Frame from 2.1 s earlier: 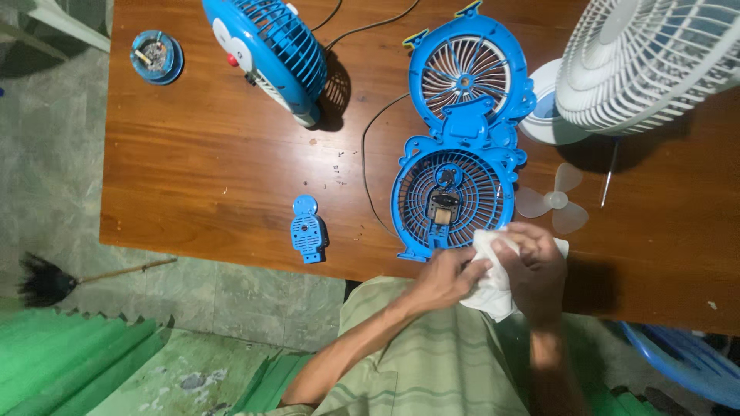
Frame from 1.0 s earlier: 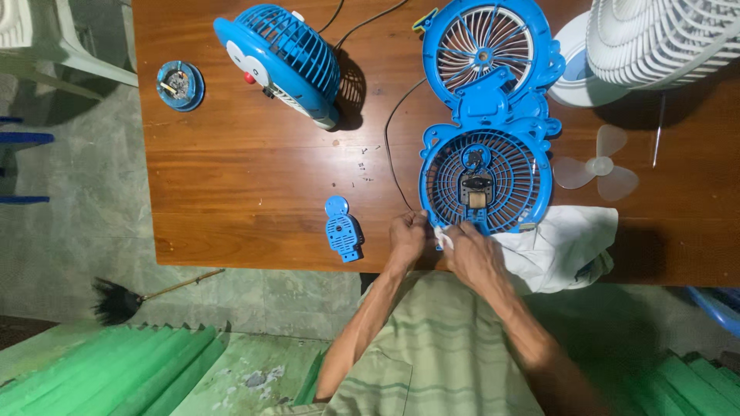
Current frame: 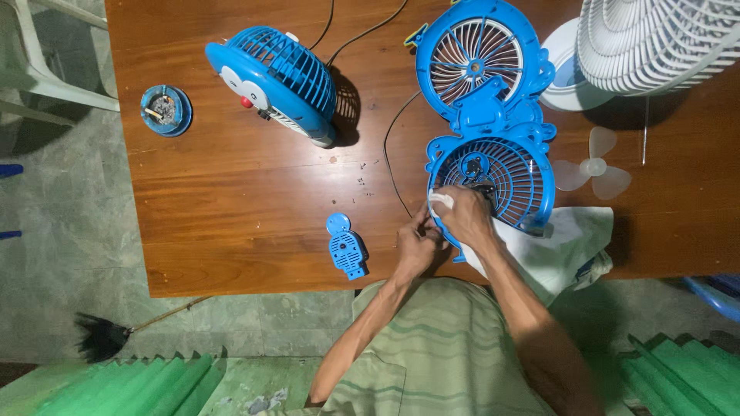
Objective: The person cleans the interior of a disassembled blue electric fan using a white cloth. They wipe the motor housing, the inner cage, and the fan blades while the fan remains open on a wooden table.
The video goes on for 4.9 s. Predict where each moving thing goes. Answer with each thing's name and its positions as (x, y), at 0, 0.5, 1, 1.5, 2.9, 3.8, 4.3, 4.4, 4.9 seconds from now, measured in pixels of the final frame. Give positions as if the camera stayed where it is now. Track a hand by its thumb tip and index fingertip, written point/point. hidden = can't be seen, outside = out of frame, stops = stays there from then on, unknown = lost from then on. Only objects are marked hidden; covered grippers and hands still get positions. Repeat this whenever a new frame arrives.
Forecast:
white cloth: (553, 250) (549, 239) (558, 242) (561, 238) (568, 234) (556, 232) stops
left hand: (435, 230)/(435, 201) (435, 223)/(435, 205) (443, 225)/(446, 205) (441, 223)/(440, 203) (452, 224)/(440, 232) (463, 241)/(470, 246) (459, 237)/(468, 241) stops
right hand: (437, 206)/(437, 199) (477, 205)/(483, 196) (450, 195)/(450, 190) (463, 221)/(457, 216) (583, 174)/(595, 163) (486, 235)/(476, 225) (487, 240)/(471, 236) (488, 237)/(469, 236) (482, 236)/(463, 223)

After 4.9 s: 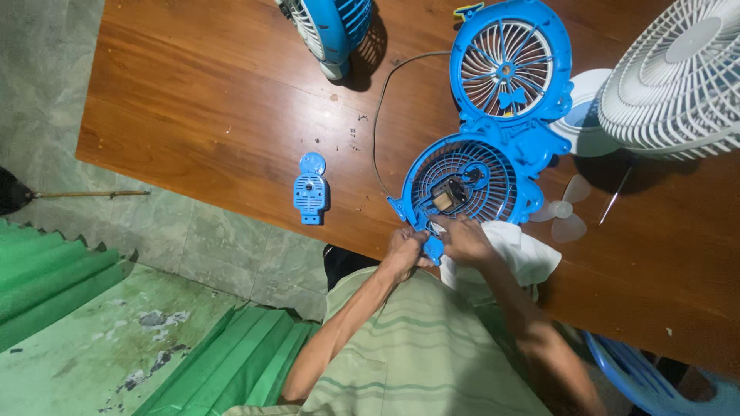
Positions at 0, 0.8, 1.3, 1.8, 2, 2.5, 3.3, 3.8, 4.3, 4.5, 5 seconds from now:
white cloth: (511, 255) (509, 262) (510, 260) (513, 260) (502, 266) (500, 265) (526, 266) (526, 267) (525, 265) (518, 271) (514, 270)
left hand: (426, 231)/(433, 236) (428, 232)/(432, 240) (425, 233)/(430, 239) (426, 230)/(431, 236) (426, 229)/(431, 234) (422, 209)/(430, 223) (426, 211)/(440, 229) (422, 206)/(435, 228) (420, 208)/(427, 223) (415, 204)/(423, 219) (422, 210)/(450, 230)
right hand: (445, 236)/(432, 217) (463, 236)/(470, 239) (454, 233)/(446, 228) (461, 240)/(455, 238) (483, 245)/(481, 235) (541, 244)/(533, 235) (453, 251)/(458, 226) (436, 239)/(440, 214) (433, 243)/(431, 222) (483, 261)/(478, 246) (515, 236)/(513, 225)

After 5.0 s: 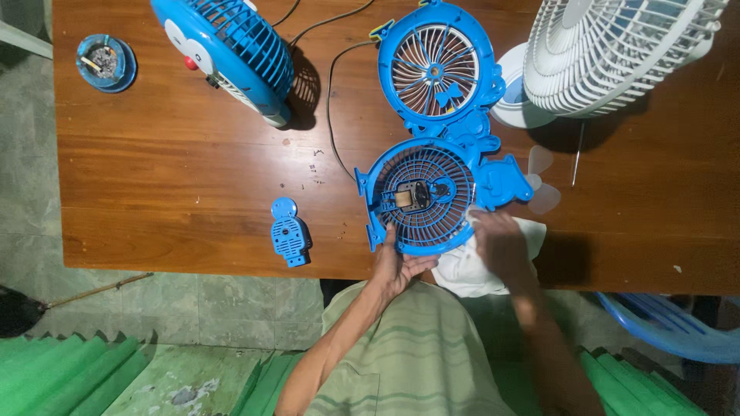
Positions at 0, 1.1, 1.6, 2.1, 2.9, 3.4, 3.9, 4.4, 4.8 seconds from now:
blue fan rear cage with motor: (425, 194) (419, 196) (415, 194) (417, 190) (410, 191) stops
left hand: (387, 224)/(422, 235) (427, 235)/(444, 248) (422, 237)/(436, 240) (408, 235)/(420, 243) (422, 237)/(432, 240) (425, 238)/(438, 242) (422, 236)/(434, 240) stops
right hand: (477, 226)/(473, 216) (498, 226)/(500, 217) (475, 222)/(476, 212) (520, 237)/(511, 230) (478, 226)/(484, 222) (465, 233)/(465, 223) (456, 240)/(449, 225) (479, 216)/(470, 200) (488, 222)/(489, 208)

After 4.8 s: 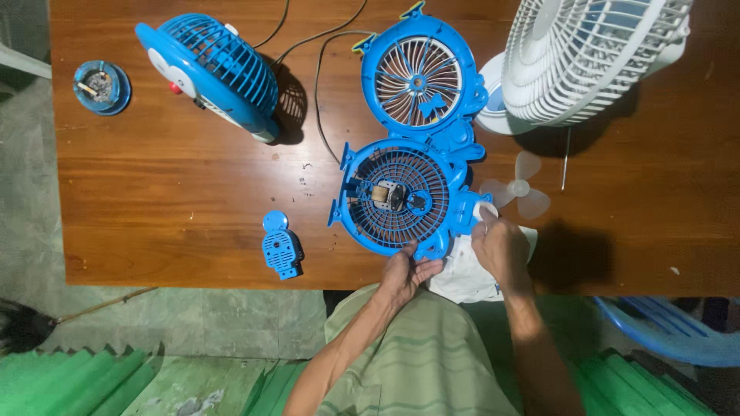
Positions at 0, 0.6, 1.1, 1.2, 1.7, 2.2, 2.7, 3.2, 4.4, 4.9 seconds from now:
white cloth: (476, 261) (480, 268) (494, 268) (493, 267) (478, 267) (475, 255) (481, 245) (481, 249) (471, 221) (464, 218)
left hand: (411, 245)/(423, 246) (413, 244)/(425, 246) (343, 229)/(352, 243) (336, 226)/(334, 225) (374, 264)/(376, 272) (356, 203)/(343, 196) (368, 240)/(362, 237) (374, 234)/(366, 234) (359, 202)/(354, 193) (353, 202)/(350, 193)
right hand: (476, 227)/(476, 212) (479, 239)/(483, 226) (444, 258)/(454, 257) (450, 257)/(459, 251) (466, 225)/(469, 212) (425, 189)/(431, 178) (427, 190)/(432, 185) (472, 217)/(473, 209) (403, 177)/(407, 172) (392, 180)/(392, 176)

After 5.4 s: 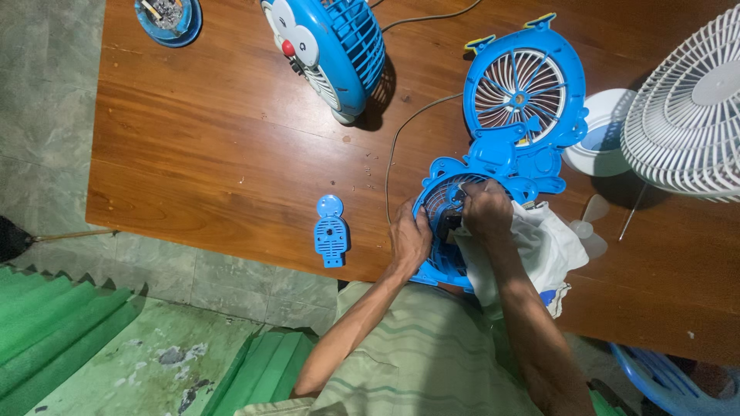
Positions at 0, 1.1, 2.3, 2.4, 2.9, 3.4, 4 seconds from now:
right hand: (469, 195)/(463, 186) (471, 194)/(481, 189) (470, 189)/(468, 190) (469, 190)/(470, 190) (475, 195)/(486, 198) (471, 191)/(477, 191) (461, 195)/(466, 190)

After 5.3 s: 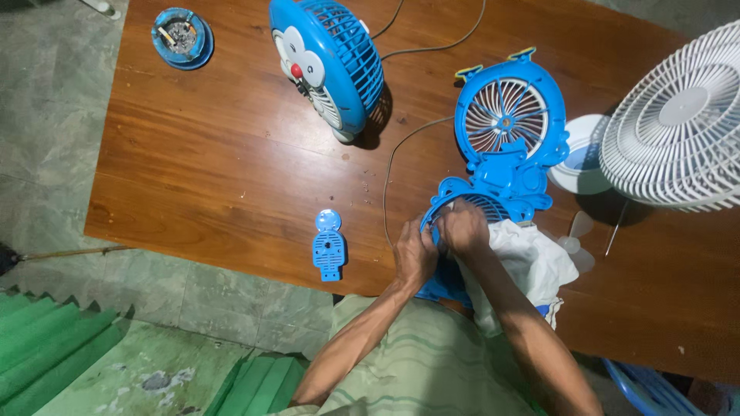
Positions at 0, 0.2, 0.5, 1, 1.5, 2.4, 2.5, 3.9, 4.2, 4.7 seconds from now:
white cloth: (523, 266) (522, 264) (525, 270) (524, 269) (523, 267) (525, 269) (524, 269) (528, 287) (586, 307) (540, 296)
blue fan rear cage with motor: (469, 243) (470, 241) (471, 243) (469, 242) (468, 244) (469, 243) (468, 243) (469, 245) (474, 244) (485, 250)
left hand: (424, 226)/(424, 213) (424, 225)/(423, 212) (425, 227)/(423, 213) (424, 229)/(423, 215) (423, 228)/(421, 216) (422, 229)/(419, 215) (421, 229)/(419, 215) (423, 227)/(421, 214) (425, 227)/(419, 216) (474, 261)/(471, 242)
right hand: (437, 221)/(442, 214) (440, 220)/(446, 212) (454, 228)/(451, 223) (476, 214)/(478, 208) (478, 222)/(477, 224) (447, 216)/(460, 212) (448, 219)/(456, 213) (562, 262)/(553, 255) (680, 318)/(664, 312) (602, 291)/(599, 293)

